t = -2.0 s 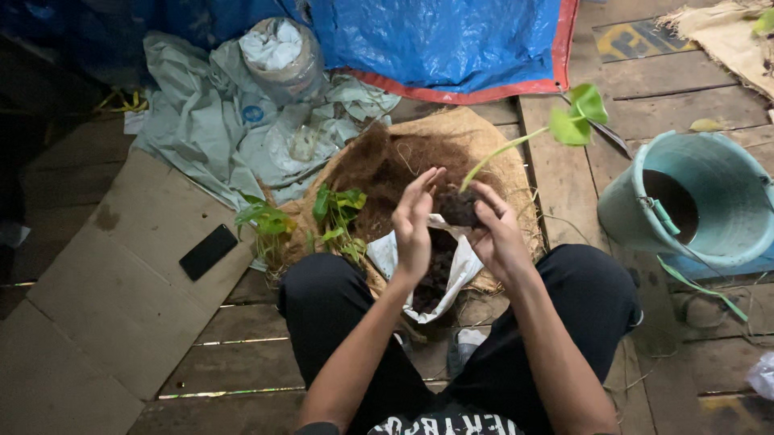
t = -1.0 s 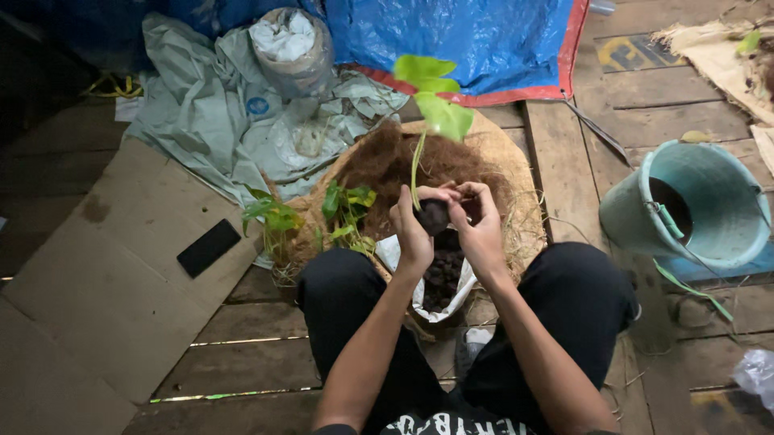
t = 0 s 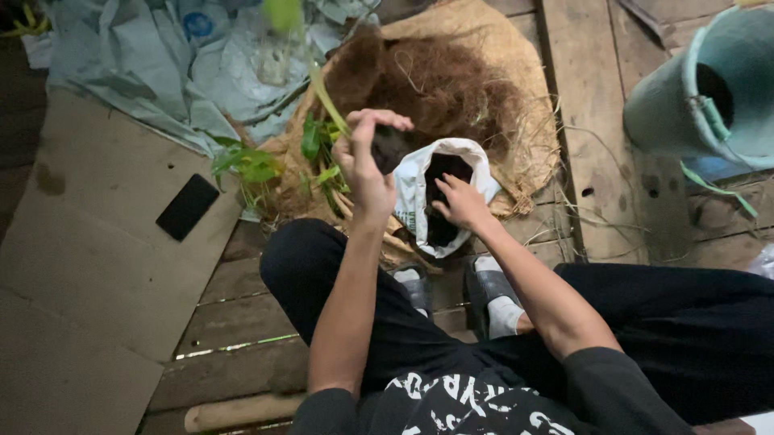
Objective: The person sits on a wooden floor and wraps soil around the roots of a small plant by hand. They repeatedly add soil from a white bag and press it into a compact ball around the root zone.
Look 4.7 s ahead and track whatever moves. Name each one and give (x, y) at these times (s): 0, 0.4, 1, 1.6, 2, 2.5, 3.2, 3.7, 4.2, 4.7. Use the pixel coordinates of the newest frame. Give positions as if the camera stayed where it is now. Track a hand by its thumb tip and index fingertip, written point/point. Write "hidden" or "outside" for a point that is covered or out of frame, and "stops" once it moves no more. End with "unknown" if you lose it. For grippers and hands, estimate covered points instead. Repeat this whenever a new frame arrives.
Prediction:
leafy plant with soil root ball: (383, 146) (392, 146) (398, 148) (401, 151) (404, 159) (412, 159) (408, 167) stops
left hand: (369, 121)/(385, 128) (384, 121)/(399, 130) (390, 122)/(404, 132) (393, 127)/(406, 138) (394, 134)/(409, 144) (404, 134)/(420, 146) (401, 144)/(418, 153) (403, 144)/(420, 154) (397, 145)/(415, 154) (398, 136)/(417, 148)
right hand: (436, 205)/(440, 178) (428, 217)/(429, 177) (439, 198)/(439, 192) (412, 199)/(408, 187) (422, 192)/(427, 172) (427, 179)/(425, 172) (433, 186)/(436, 179) (422, 181)/(424, 176) (422, 185)/(421, 179) (435, 194)/(427, 180)

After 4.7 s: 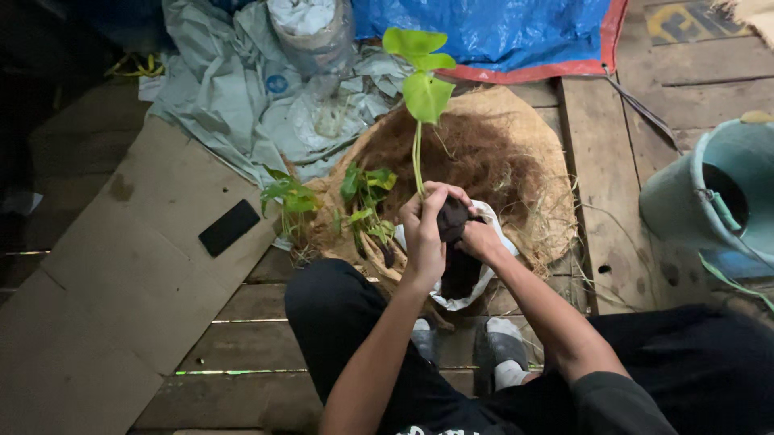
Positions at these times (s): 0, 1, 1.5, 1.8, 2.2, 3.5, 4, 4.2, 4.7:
right hand: (458, 244)/(451, 230) (479, 248)/(468, 232) (466, 252)/(460, 240) (476, 240)/(463, 229) (499, 225)/(486, 216) (475, 231)/(469, 220) (477, 235)/(479, 224) (478, 235)/(479, 226) (507, 214)/(485, 207)

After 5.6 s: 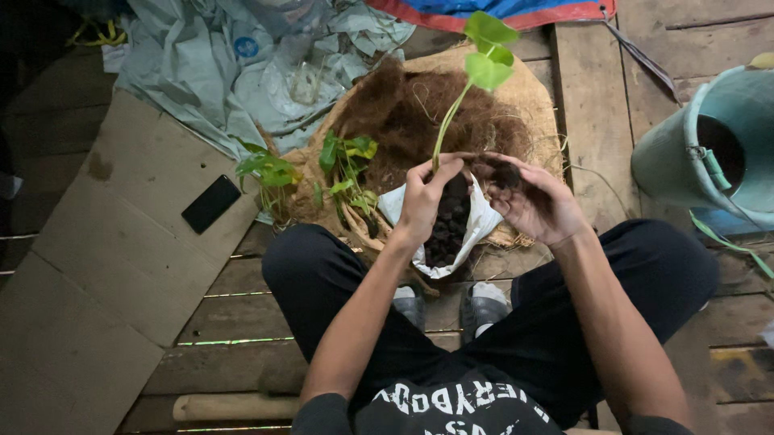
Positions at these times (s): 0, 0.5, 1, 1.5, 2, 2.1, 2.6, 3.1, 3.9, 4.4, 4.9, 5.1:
leafy plant with soil root ball: (446, 182) (452, 185) (441, 182) (417, 173) (413, 171) (418, 174) (441, 180) (413, 171) (421, 177) stops
small dark clump of soil: (503, 176) (497, 181) (499, 175) (498, 170) (494, 164) (498, 165) (498, 168) (487, 157) (479, 163) (476, 160) (506, 136) (515, 130)
left hand: (459, 162)/(472, 159) (469, 169)/(475, 170) (456, 161)/(458, 164) (412, 143)/(422, 134) (417, 148)/(407, 123) (424, 142)/(431, 146) (459, 157)/(460, 161) (412, 146)/(418, 133) (407, 141)/(438, 132) stops
right hand: (525, 170)/(488, 153) (517, 174)/(485, 161) (517, 169)/(484, 156) (515, 165)/(485, 149) (508, 163)/(487, 143) (511, 163)/(487, 143) (514, 167)/(487, 147) (501, 158)/(482, 141) (455, 166)/(454, 149) (451, 159)/(451, 154) (485, 126)/(487, 122) (491, 121)/(497, 124)

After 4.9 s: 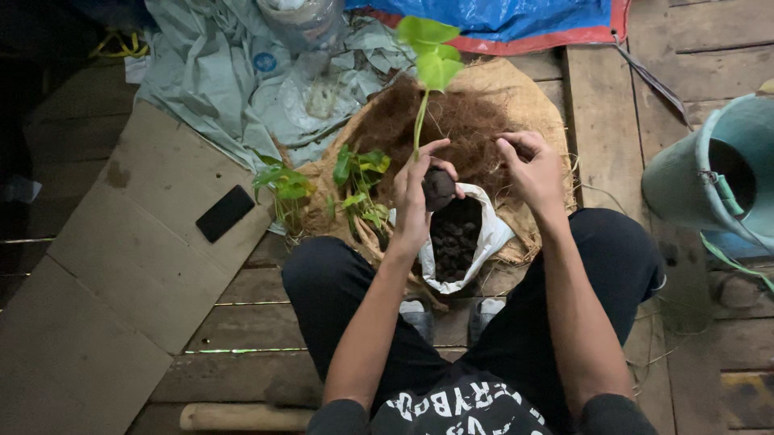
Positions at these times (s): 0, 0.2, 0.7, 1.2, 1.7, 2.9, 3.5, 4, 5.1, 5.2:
leafy plant with soil root ball: (437, 187) (439, 187) (446, 185) (454, 176) (472, 167) (441, 161) (429, 167) (435, 175) (463, 178) (462, 180)
small dark clump of soil: (520, 152) (528, 146) (519, 140) (524, 137) (511, 163) (472, 194) (464, 172) hidden hidden hidden
left hand: (421, 154)/(447, 143) (427, 154)/(451, 144) (434, 154)/(458, 146) (445, 146)/(465, 139) (471, 137)/(481, 151) (426, 134)/(435, 150) (412, 138)/(425, 153) (414, 144)/(427, 162) (454, 149)/(465, 172) (455, 149)/(466, 171)
right hand: (500, 142)/(501, 138) (505, 138)/(511, 140) (521, 134)/(513, 125) (525, 146)/(526, 120) (512, 177)/(514, 150) (482, 185)/(469, 181) (475, 179)/(467, 157) (461, 181)/(454, 164) (488, 194)/(480, 171) (485, 200)/(478, 174)

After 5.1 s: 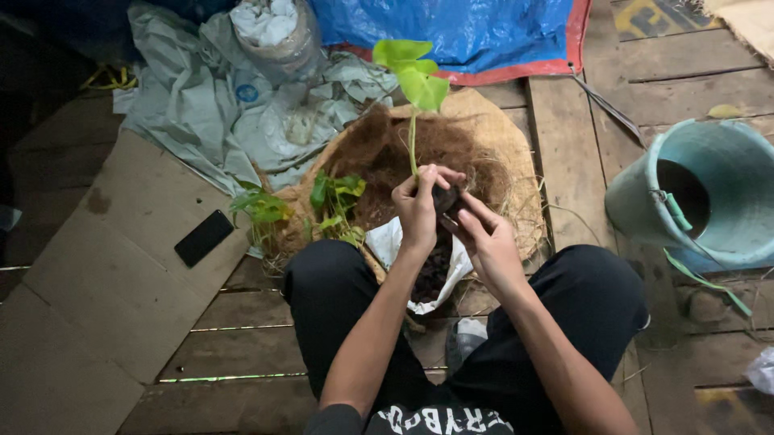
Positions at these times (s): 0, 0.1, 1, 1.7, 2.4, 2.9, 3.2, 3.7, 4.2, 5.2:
leafy plant with soil root ball: (440, 196) (439, 199) (407, 204) (407, 207) (427, 218) (406, 205) (400, 205) (400, 205) (405, 206) (415, 207)
left hand: (430, 170)/(442, 190) (431, 169)/(443, 189) (427, 186)/(427, 187) (431, 192)/(426, 189) (447, 199)/(445, 199) (408, 179)/(420, 187) (411, 181)/(417, 187) (400, 180)/(411, 190) (410, 182)/(417, 187) (433, 189)/(431, 192)
right hand: (464, 211)/(456, 189) (461, 216)/(455, 192) (424, 235)/(424, 193) (442, 208)/(424, 194) (449, 213)/(439, 205) (455, 205)/(430, 195) (452, 203)/(420, 196) (421, 223)/(422, 202) (419, 217)/(419, 196) (439, 212)/(424, 205)

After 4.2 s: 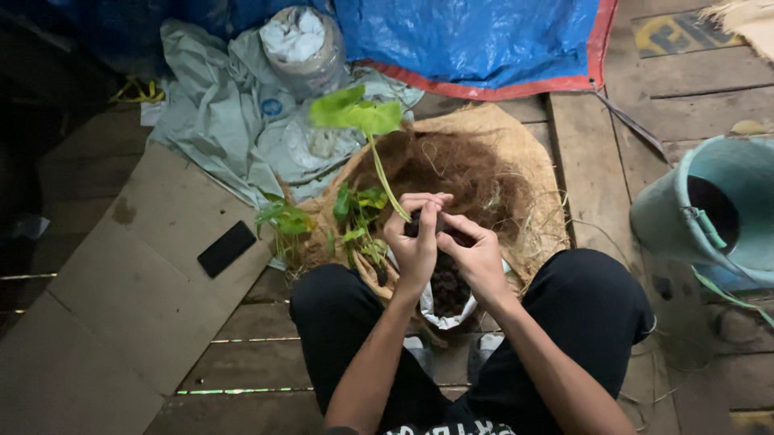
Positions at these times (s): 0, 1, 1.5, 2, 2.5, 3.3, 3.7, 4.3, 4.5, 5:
leafy plant with soil root ball: (423, 226) (433, 227) (445, 231) (443, 233) (437, 239) (443, 233) (415, 231) (408, 232) stops
left hand: (430, 202)/(437, 208) (452, 209)/(451, 212) (470, 216)/(471, 219) (460, 226)/(470, 222) (451, 223)/(454, 228) (464, 222)/(457, 216) (431, 212)/(429, 219) (423, 213)/(426, 219) stops
right hand: (436, 237)/(436, 215) (457, 232)/(441, 224) (471, 231)/(453, 218) (468, 233)/(451, 220) (453, 241)/(441, 234) (460, 230)/(450, 221) (467, 225)/(466, 222) (469, 263)/(470, 250) (471, 262)/(471, 253) (456, 243)/(459, 240)

